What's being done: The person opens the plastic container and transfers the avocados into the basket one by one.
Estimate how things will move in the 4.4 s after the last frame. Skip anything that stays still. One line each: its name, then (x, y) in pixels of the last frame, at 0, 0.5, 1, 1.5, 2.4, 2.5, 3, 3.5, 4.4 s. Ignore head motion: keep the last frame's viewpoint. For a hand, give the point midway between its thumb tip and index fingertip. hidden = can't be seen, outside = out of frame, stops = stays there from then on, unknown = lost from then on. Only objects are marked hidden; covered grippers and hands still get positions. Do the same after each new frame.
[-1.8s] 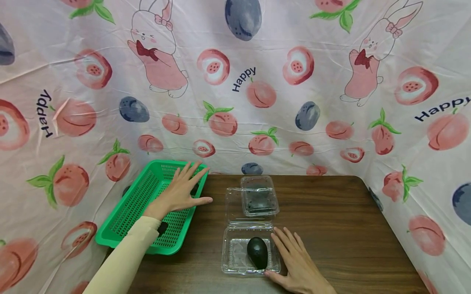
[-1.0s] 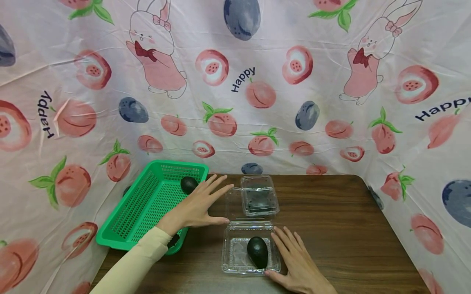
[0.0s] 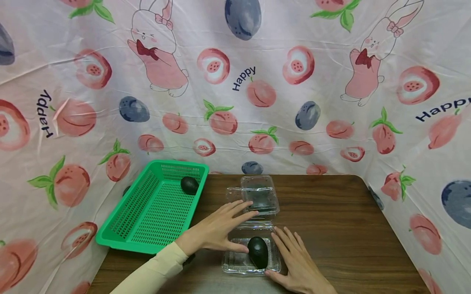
left hand: (245, 229) (251, 238) (254, 246) (255, 249) (256, 251) (256, 251) (255, 252) (255, 252) (249, 248)

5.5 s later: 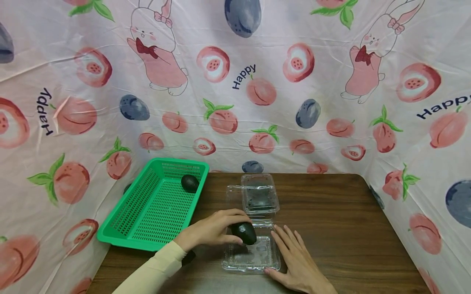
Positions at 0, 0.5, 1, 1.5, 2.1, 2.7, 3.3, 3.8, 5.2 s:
dark green avocado: (244, 232) (237, 221) (227, 214) (218, 207) (210, 201) (203, 194) (194, 189) (188, 186) (174, 178)
left hand: (239, 231) (232, 222) (222, 214) (213, 208) (206, 202) (198, 195) (189, 189) (183, 185) (170, 176)

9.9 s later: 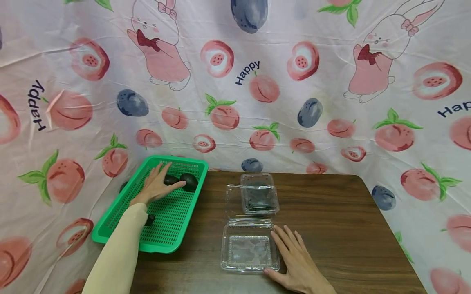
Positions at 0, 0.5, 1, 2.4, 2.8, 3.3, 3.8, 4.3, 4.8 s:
left hand: (170, 171) (172, 170) (178, 171) (211, 196) (219, 208) (227, 226) (227, 236) (226, 240) (229, 243)

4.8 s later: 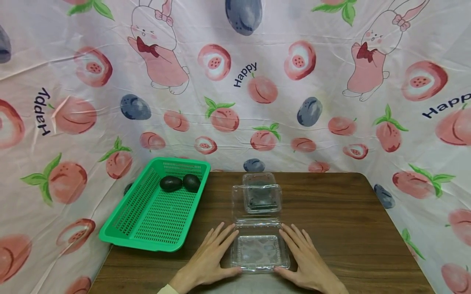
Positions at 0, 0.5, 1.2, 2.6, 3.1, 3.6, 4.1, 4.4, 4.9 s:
clear plastic clamshell container: (258, 234) (267, 235) (281, 233) (307, 224) (316, 220) (323, 215) (329, 209) (331, 206) (335, 202)
left hand: (232, 247) (242, 249) (256, 247) (284, 236) (293, 231) (300, 223) unknown
right hand: (267, 247) (277, 248) (291, 245) (319, 236) (327, 232) (335, 228) (341, 223) (344, 220) (347, 217)

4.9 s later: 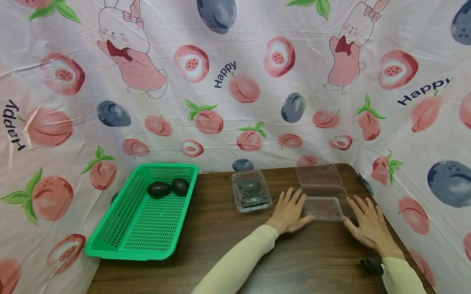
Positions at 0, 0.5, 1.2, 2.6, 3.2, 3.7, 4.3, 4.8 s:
right hand: (335, 207) (337, 205) (336, 198) (305, 191) (285, 192) (269, 195) (255, 197) (250, 200)

